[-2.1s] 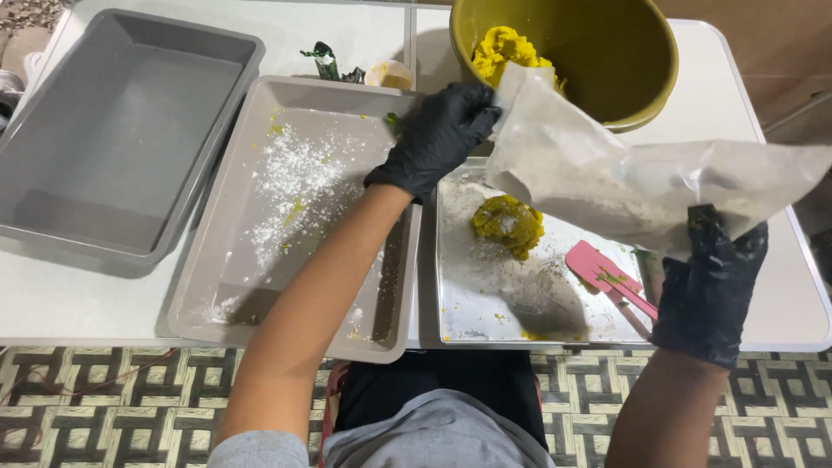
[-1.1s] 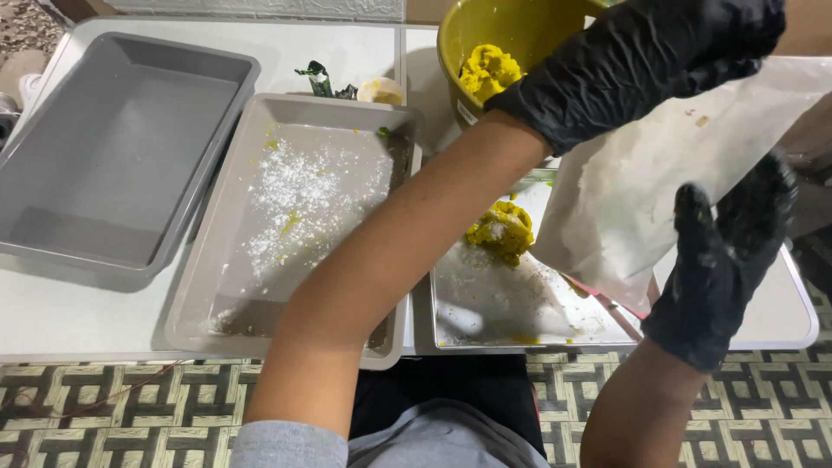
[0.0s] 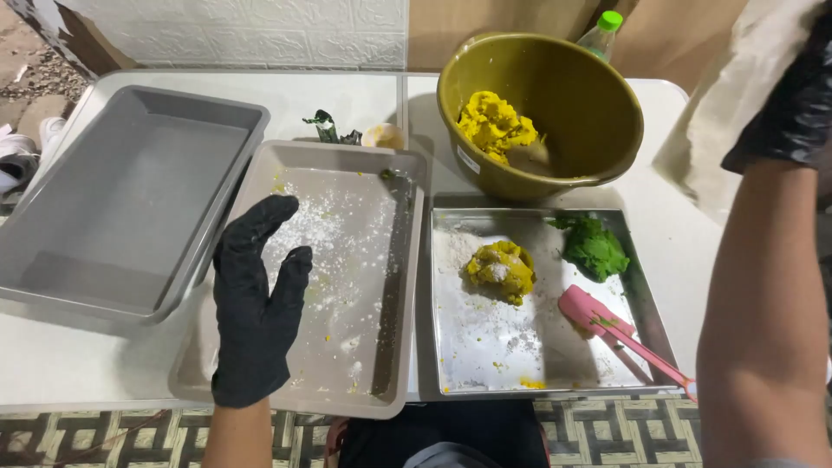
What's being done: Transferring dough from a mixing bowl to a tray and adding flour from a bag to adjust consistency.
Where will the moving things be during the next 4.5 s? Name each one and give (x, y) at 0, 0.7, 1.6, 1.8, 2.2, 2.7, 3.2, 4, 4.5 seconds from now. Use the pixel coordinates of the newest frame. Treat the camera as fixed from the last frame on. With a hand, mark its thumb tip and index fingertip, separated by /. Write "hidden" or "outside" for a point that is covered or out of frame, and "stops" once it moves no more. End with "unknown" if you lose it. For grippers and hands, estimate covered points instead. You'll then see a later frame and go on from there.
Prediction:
translucent plastic flour bag: (734, 110) (660, 129) stops
small lump of yellow dough: (501, 270) (501, 270) (488, 274) (490, 277) (492, 280) (488, 292) (495, 298) stops
left hand: (297, 249)/(279, 208) (401, 309)/(395, 270) (449, 329)/(426, 330) (449, 330)/(426, 332) (446, 331)/(426, 331) (444, 330)/(425, 330) (444, 330)/(423, 329) (441, 333)/(425, 333) (444, 331)/(423, 339)
right hand: (821, 23)/(799, 13) (687, 121)/(768, 85) (491, 291)/(489, 256) (501, 297)/(491, 265) (504, 324)/(488, 291) (502, 309)/(495, 290) (453, 260)/(449, 231) (547, 249)/(515, 245) (545, 282)/(520, 260)

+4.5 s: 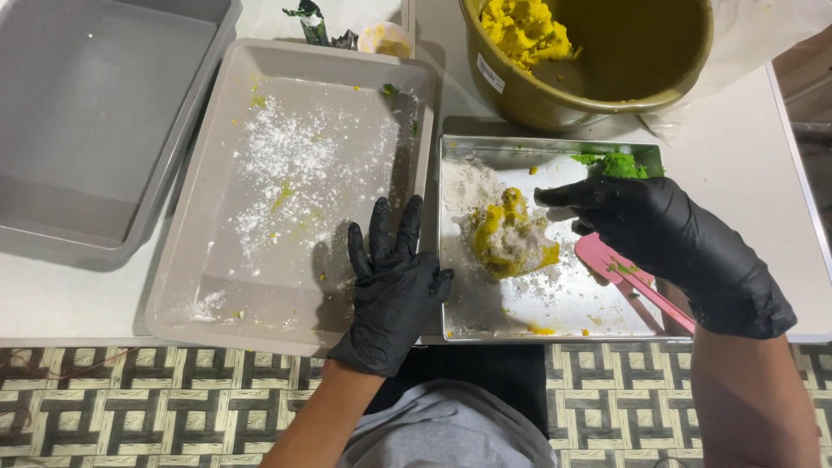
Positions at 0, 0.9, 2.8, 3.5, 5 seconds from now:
right hand: (572, 225)/(546, 198) (496, 279)/(492, 237) (569, 275)/(528, 253) (512, 243)/(516, 190) (522, 251)/(524, 198)

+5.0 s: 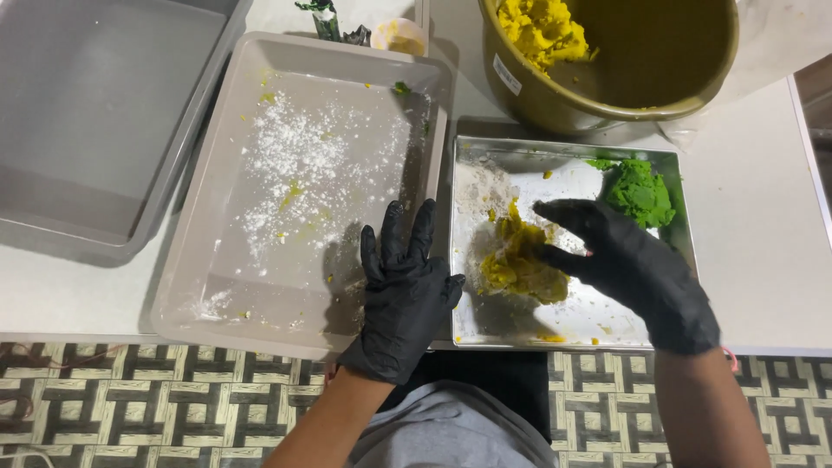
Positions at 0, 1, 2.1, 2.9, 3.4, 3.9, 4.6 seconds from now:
small lump of yellow dough: (520, 257) (509, 268) (541, 266) (531, 267) (509, 268) (539, 264) (515, 249)
right hand: (536, 258)/(539, 203) (511, 297)/(516, 239) (543, 278)/(540, 239) (536, 284)/(535, 233) (492, 283)/(489, 234) (529, 258)/(527, 217) (515, 275)/(509, 226)

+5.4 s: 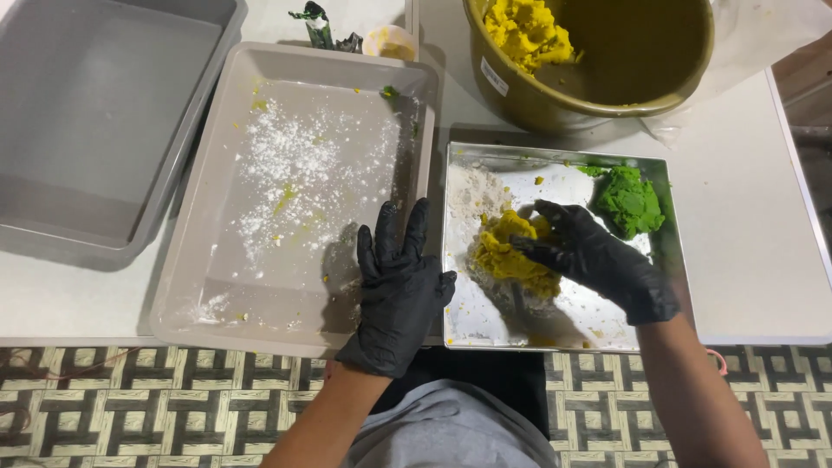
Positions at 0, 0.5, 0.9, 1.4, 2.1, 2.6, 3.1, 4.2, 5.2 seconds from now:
small lump of yellow dough: (515, 250) (488, 281) (522, 246) (524, 264) (484, 276) (502, 267) (474, 251) (511, 283) (496, 267)
right hand: (523, 253)/(518, 200) (482, 288)/(477, 261) (535, 284)/(521, 241) (594, 304)/(595, 241) (498, 286)/(496, 242) (524, 331)/(496, 251) (484, 284)/(480, 241) (516, 293)/(497, 253) (509, 282)/(500, 235)

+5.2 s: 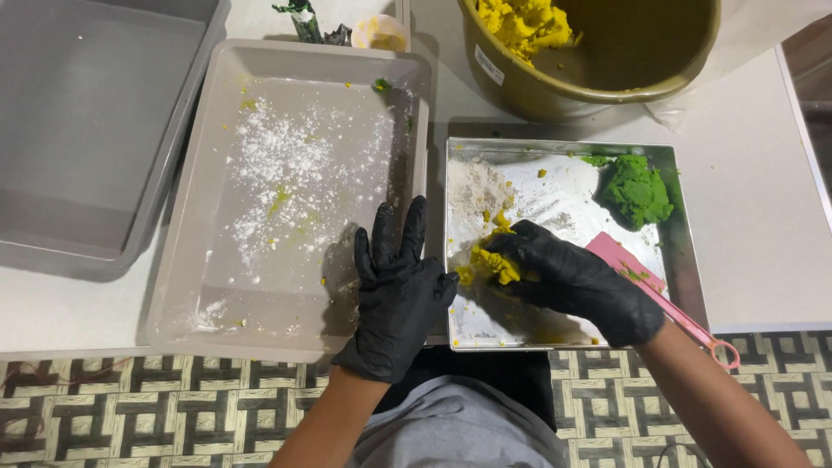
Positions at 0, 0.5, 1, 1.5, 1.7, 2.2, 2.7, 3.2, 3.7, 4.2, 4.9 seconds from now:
small lump of yellow dough: (494, 261) (509, 259) (502, 293) (567, 265) (534, 278) (518, 268) (518, 278) (491, 260) (515, 261) (532, 254) (509, 267)
right hand: (508, 276)/(497, 228) (540, 258)/(525, 220) (494, 307)/(484, 266) (567, 302)/(553, 243) (514, 308)/(513, 263) (509, 285)/(501, 240) (499, 256)/(496, 251) (472, 270)/(481, 252) (524, 308)/(533, 241) (549, 279)/(541, 221) (513, 260)/(499, 255)

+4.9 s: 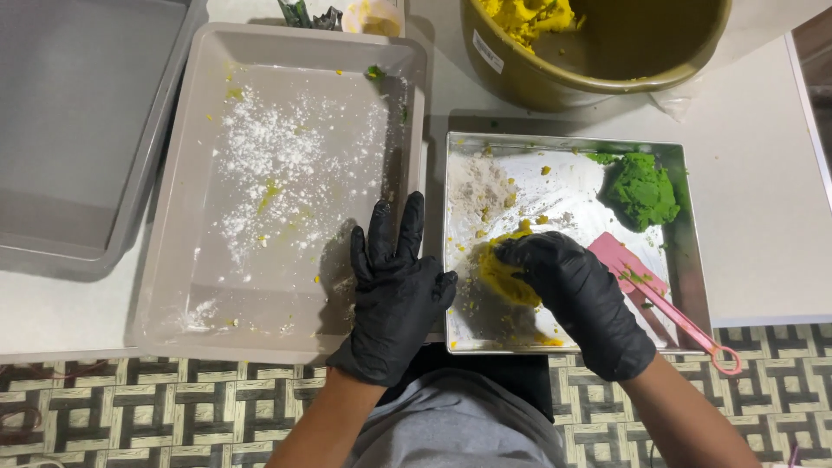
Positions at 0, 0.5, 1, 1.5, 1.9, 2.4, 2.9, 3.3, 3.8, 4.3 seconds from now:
small lump of yellow dough: (510, 268) (520, 264) (493, 256) (515, 260) (483, 256) (549, 260) (530, 268) (510, 253) (527, 258) (494, 277)
left hand: (451, 275)/(429, 283) (451, 276)/(428, 285) (456, 271)/(433, 266) (453, 271)/(430, 272) (451, 269)/(428, 271) (447, 275)/(430, 279) (444, 273)/(429, 280) (451, 273)/(430, 279) (454, 270)/(432, 266) (463, 268)/(441, 217)
right hand: (514, 261)/(500, 255) (547, 312)/(527, 242) (497, 294)/(487, 241) (586, 297)/(562, 251) (462, 278)/(487, 240) (544, 268)/(543, 228) (516, 279)/(518, 266) (515, 258)/(503, 236) (486, 286)/(490, 238) (487, 286)/(485, 253)

